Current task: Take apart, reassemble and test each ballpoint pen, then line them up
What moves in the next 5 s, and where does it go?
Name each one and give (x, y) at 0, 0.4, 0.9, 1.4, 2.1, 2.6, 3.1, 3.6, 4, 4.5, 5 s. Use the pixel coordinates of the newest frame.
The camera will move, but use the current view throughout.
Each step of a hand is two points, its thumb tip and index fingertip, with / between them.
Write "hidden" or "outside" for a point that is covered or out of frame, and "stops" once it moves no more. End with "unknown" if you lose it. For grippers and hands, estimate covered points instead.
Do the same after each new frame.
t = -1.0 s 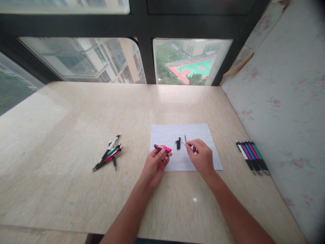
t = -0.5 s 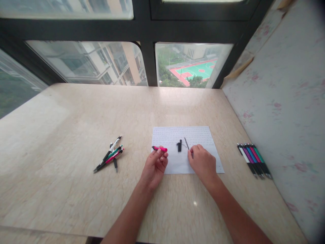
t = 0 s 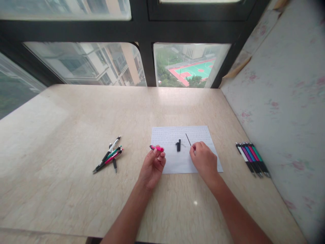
thin ink refill: (189, 142) (179, 143) (179, 147) (177, 151) (176, 153) (175, 150) (173, 148) (171, 147) (175, 149) (176, 151) (176, 151)
small metal spring: (183, 145) (183, 145) (183, 145) (183, 145) (183, 145) (183, 145) (183, 149) (183, 148) (181, 150) (179, 151) (179, 151)
left hand: (159, 150)/(158, 148) (158, 148)/(158, 147) (159, 148)/(158, 147) (165, 150)/(164, 149) (167, 151)/(166, 149) (163, 149)/(162, 148) (161, 148)/(160, 147) (159, 147)/(158, 146) (164, 149)/(163, 147) (166, 150)/(165, 148) (167, 151)/(165, 148)
right hand: (193, 148)/(194, 150) (187, 149)/(185, 148) (190, 148)/(188, 149) (184, 152)/(182, 152) (181, 153)/(184, 159) (188, 148)/(186, 144) (186, 148)/(185, 148) (187, 150)/(186, 150) (184, 151)/(183, 152) (182, 153)/(180, 154) (181, 153)/(180, 154)

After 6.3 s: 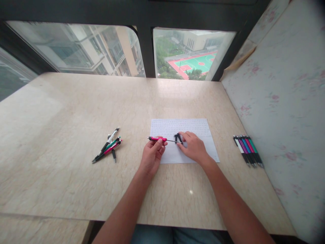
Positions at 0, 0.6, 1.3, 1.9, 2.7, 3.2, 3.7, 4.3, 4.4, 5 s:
black pen front tube: (180, 138) (182, 137) (183, 138) (183, 140) (176, 142) stops
left hand: (163, 140)/(162, 138) (162, 140)/(161, 138) (158, 139)/(157, 137) (159, 139)/(158, 137) (166, 141)/(164, 139) (166, 142)/(165, 139) (168, 142)/(166, 140) stops
right hand: (179, 143)/(178, 134) (183, 140)/(183, 140) (188, 140)/(187, 139) (185, 142)/(184, 141) (180, 145)/(178, 143) (180, 145)/(177, 144) (181, 143)/(180, 151) (180, 145)/(179, 148) (179, 146)/(179, 146) (181, 144)/(182, 153)

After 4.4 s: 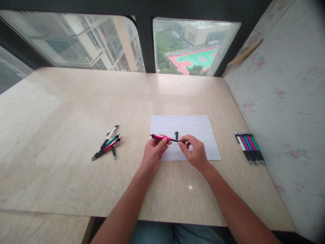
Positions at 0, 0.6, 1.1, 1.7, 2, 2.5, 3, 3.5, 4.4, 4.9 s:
pink ballpoint pen barrel: (161, 137) (163, 138) (163, 137) (162, 137) (163, 138) (163, 138) (162, 138) (157, 136) stops
black pen front tube: (176, 140) (178, 142) (177, 141) (176, 141) (177, 142) (178, 142) (178, 141) (171, 137) (169, 136) (172, 137)
black rubber grip sleeve: (177, 136) (177, 136) (177, 136) (177, 136) (177, 136) (177, 136) (177, 136) (177, 136) (185, 137) (182, 138)
left hand: (167, 139)/(166, 137) (169, 140)/(168, 139) (169, 140)/(168, 139) (169, 140)/(167, 138) (169, 140)/(168, 139) (170, 141)/(168, 139) (169, 140)/(167, 138) (162, 136)/(161, 136) stops
right hand: (180, 143)/(179, 143) (182, 141)/(182, 150) (180, 143)/(180, 147) (179, 144)/(181, 148) (181, 142)/(182, 152) (181, 140)/(182, 151) (187, 138)/(182, 145) (176, 141)/(177, 131) (190, 139)/(188, 137) (187, 139)/(185, 138)

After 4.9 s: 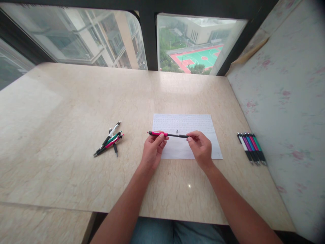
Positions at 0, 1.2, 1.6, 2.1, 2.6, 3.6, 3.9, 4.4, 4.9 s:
black rubber grip sleeve: (184, 136) (177, 139) (172, 134) (173, 135) (172, 134) (175, 135) stops
silver pen tip cone: (177, 131) (177, 131) (177, 131) (181, 134) (181, 135) (182, 136) stops
right hand: (189, 138)/(187, 137) (182, 142)/(180, 140) (182, 136)/(180, 127) (183, 135)/(178, 133) (182, 136)/(181, 135) (183, 138)/(181, 136) (184, 138)/(181, 136) (185, 137)/(182, 144) (182, 139)/(181, 140)

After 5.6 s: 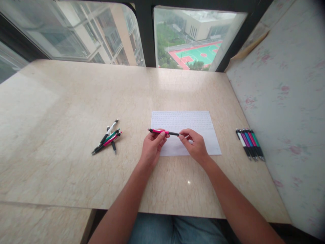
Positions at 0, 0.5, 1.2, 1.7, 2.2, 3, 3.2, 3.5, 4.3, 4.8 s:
pink ballpoint pen barrel: (162, 132) (162, 132) (162, 133) (178, 129) (197, 124) (195, 125) (196, 125) (195, 126) (196, 126) (188, 138)
black rubber grip sleeve: (174, 134) (174, 134) (174, 134) (181, 133) (188, 133) (186, 134) (187, 133) (186, 134) (185, 136) hidden
silver pen tip cone: (180, 135) (181, 135) (180, 135) (182, 136) (183, 136) (182, 138) (182, 137) (182, 138) (181, 139) (171, 137)
left hand: (166, 133)/(164, 131) (166, 133)/(164, 131) (166, 133)/(165, 133) (174, 137)/(172, 138) (183, 149)/(181, 152) (185, 161)/(185, 163) (185, 161)/(185, 164) (185, 161)/(186, 163) (191, 169)/(194, 169) (179, 163)/(178, 166)
right hand: (181, 136)/(179, 137) (180, 137)/(181, 135) (180, 137)/(178, 136) (180, 138)/(179, 132) (191, 129)/(207, 113) (190, 128)/(204, 114) (191, 128)/(207, 114) (190, 128)/(204, 114) (187, 130)/(200, 115) (173, 130)/(169, 134)

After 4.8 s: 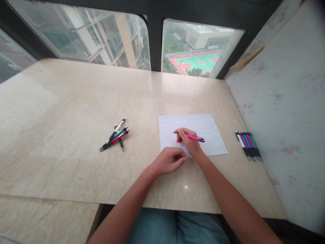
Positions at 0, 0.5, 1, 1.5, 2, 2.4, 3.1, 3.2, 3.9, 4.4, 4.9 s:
pink ballpoint pen barrel: (193, 138) (183, 135) (183, 133) (182, 135) (183, 134) (182, 134) (183, 134) (185, 133) (183, 134) (183, 134) (191, 133)
silver pen tip cone: (177, 137) (168, 135) (169, 135) (168, 134) (169, 134) (168, 135) (169, 135) (170, 133) (170, 136) (170, 135) (173, 129)
left hand: (184, 160)/(183, 164) (187, 162)/(181, 167) (191, 163)/(180, 168) stops
right hand: (179, 130)/(175, 133) (169, 130)/(171, 137) (171, 129)/(173, 137) (170, 130)/(172, 137) (172, 129)/(173, 137) (171, 129)/(173, 137) (172, 129)/(174, 137) (173, 128)/(174, 135) (171, 130)/(174, 137) (172, 130)/(174, 137) (177, 127)/(177, 131)

